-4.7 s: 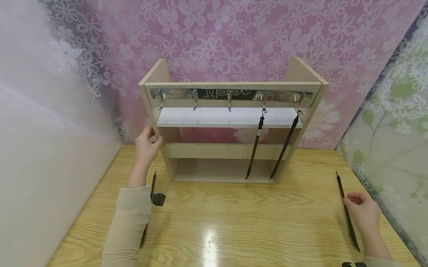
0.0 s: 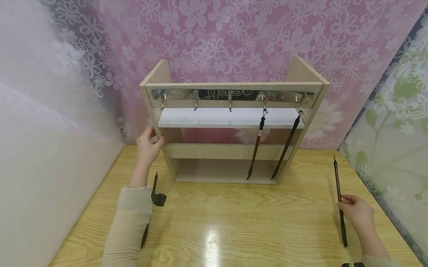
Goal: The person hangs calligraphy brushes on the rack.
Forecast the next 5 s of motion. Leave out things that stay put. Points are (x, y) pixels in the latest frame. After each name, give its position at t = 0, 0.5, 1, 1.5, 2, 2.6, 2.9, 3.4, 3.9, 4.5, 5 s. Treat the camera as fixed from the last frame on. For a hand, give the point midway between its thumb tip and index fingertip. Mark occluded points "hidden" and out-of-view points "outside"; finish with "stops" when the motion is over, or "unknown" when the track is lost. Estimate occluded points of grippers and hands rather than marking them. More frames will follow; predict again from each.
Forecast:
black calligraphy brush with inscribed handle: (340, 202) (331, 194) (320, 185) (311, 179) (298, 175) (279, 169) (273, 166) (263, 162) (252, 160) (243, 161) (241, 160)
right hand: (346, 199) (336, 194) (326, 186) (317, 185) (303, 181) (285, 176) (280, 174) (270, 170) (260, 167) (251, 168) (249, 167)

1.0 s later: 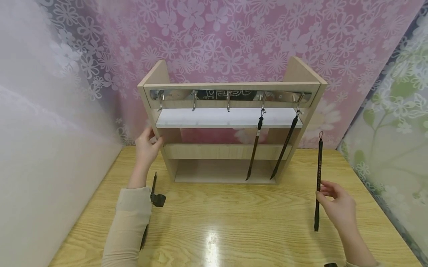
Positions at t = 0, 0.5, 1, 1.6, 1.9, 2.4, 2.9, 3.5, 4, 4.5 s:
black calligraphy brush with inscribed handle: (318, 184) (309, 178) (296, 174) (278, 168) (271, 166) (261, 162) (251, 160) (241, 161) (240, 160) (238, 159)
right hand: (324, 186) (315, 184) (302, 181) (284, 175) (279, 174) (269, 170) (259, 167) (249, 168) (247, 167) (245, 166)

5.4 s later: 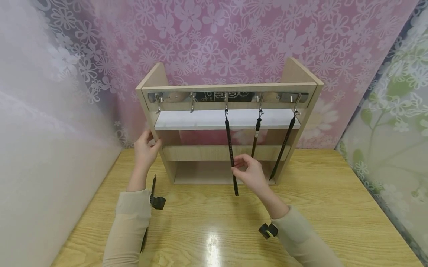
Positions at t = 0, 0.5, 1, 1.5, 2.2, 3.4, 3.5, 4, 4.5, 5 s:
black calligraphy brush with inscribed handle: (231, 156) (228, 152) (225, 148) (226, 146) hidden (225, 146) stops
right hand: (239, 164) (234, 161) (232, 158) (233, 156) unknown

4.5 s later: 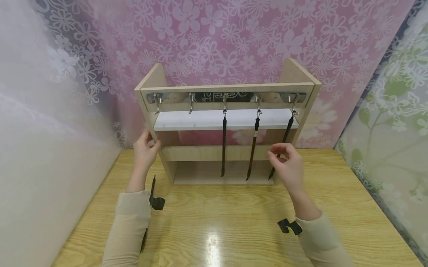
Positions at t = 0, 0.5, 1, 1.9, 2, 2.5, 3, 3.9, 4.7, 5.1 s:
left hand: (166, 134) (167, 135) (167, 135) (166, 135) (166, 135) (167, 136) (167, 148) (162, 169) (157, 181) (157, 187)
right hand: (276, 150) (298, 146) (306, 140) (301, 130) stops

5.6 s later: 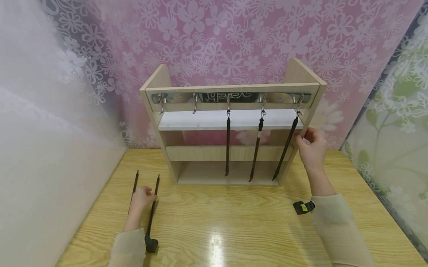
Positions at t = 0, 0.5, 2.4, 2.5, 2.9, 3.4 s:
dark calligraphy brush with pointed tip: (152, 211) (153, 210) (148, 204) (148, 202) (147, 192) (149, 179)
left hand: (161, 193) (163, 195) (157, 189) (157, 188) (156, 180) (156, 169)

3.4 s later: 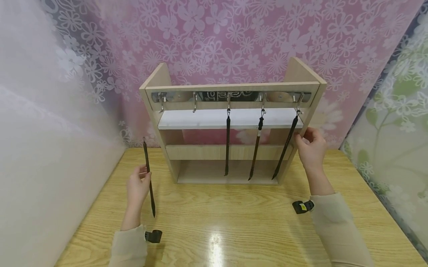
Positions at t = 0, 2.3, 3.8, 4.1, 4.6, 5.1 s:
dark calligraphy brush with pointed tip: (149, 178) hidden (193, 156) stops

